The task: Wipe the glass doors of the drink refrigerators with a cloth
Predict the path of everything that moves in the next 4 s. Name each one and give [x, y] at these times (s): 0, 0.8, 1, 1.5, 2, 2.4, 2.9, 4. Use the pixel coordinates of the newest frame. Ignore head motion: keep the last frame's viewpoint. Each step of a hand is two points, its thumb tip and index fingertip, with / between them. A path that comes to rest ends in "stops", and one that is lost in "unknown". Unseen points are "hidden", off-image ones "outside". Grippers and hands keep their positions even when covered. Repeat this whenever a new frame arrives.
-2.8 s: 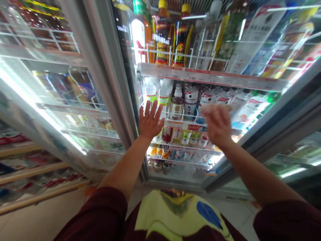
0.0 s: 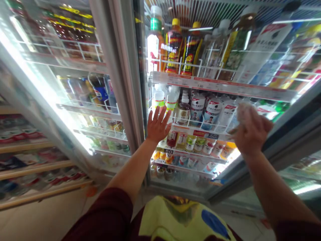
small beige cloth: [247, 114] [196, 127] [257, 83] [249, 77] [226, 77] [240, 80] [240, 73] [203, 141]
left hand: [170, 124]/[170, 111] [167, 137]/[169, 128] stops
right hand: [237, 126]/[240, 114] [204, 129]/[194, 123] [239, 101]/[247, 83] [231, 99]/[236, 82] [224, 92]/[226, 74] [230, 95]/[235, 80] [230, 89]/[237, 69] [213, 138]/[205, 132]

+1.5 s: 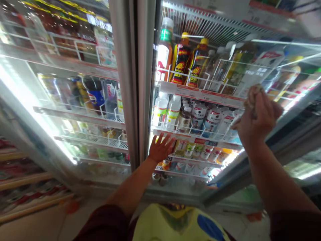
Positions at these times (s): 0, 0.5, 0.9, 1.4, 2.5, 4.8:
small beige cloth: [257, 98] [238, 96] [249, 100] [249, 93] [208, 151] [314, 86]
right hand: [238, 114]/[245, 100] [234, 108]/[238, 94] [239, 111]/[244, 98] [239, 106]/[247, 90] [217, 148]/[210, 142] [283, 108]/[302, 92]

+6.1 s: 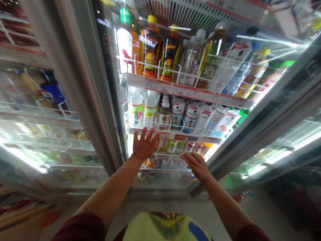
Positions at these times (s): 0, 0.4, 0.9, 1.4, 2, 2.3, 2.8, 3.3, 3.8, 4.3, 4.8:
small beige cloth: [188, 157] [234, 121] [274, 58] [234, 38] [186, 149] [236, 124] [244, 136] [250, 119] [255, 88] [289, 16] outside
right hand: [194, 156]/[186, 152] [228, 129]/[232, 118] [200, 115]/[200, 108] [213, 79]/[201, 68] [193, 146]/[184, 145] [229, 132]/[233, 121] [234, 140]/[240, 131] [237, 129]/[248, 118] [238, 107]/[248, 92] [189, 110]/[183, 98] outside

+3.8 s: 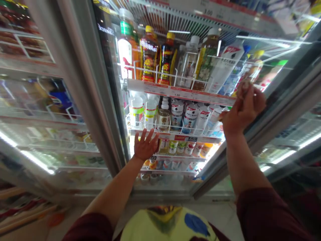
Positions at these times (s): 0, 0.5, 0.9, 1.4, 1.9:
small beige cloth: [247, 89] [269, 25] outside [267, 48] [242, 98]
right hand: [233, 108]/[241, 94] [186, 112]/[179, 101] [243, 9]/outside [249, 76]/[256, 53] [229, 118]/[231, 104]

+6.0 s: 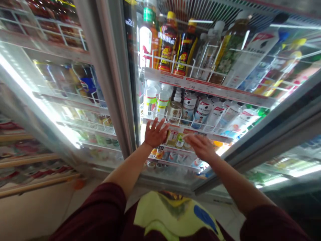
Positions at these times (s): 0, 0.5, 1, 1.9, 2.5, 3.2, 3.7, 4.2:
small beige cloth: [191, 139] [185, 153] [197, 152] [263, 125] [229, 101] [202, 115] [186, 123] [187, 150]
left hand: [165, 133]/[169, 124] [165, 132]/[169, 124] [165, 132]/[168, 124] [165, 133]/[168, 124] [165, 133]/[169, 124] [165, 133]/[170, 125] [164, 133]/[169, 125] [160, 138]/[166, 129]
right hand: [201, 138]/[192, 134] [199, 151]/[190, 147] [203, 155]/[197, 149] [245, 135]/[257, 125] [220, 116]/[226, 102] unknown

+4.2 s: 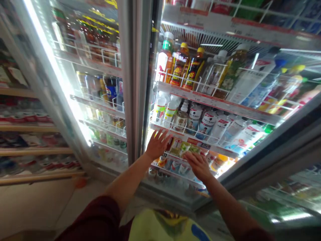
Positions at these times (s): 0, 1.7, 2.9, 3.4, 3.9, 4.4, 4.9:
small beige cloth: [189, 157] [52, 70] hidden [56, 97] [67, 93] [65, 86] [63, 80]
left hand: [165, 143]/[172, 135] [63, 86]/[59, 75] [38, 88]/[48, 89] [49, 102]/[56, 100] [60, 98]/[64, 95] [58, 91]/[64, 89] [59, 87]/[61, 82]
right hand: [195, 156]/[185, 153] [115, 118]/[110, 108] unknown

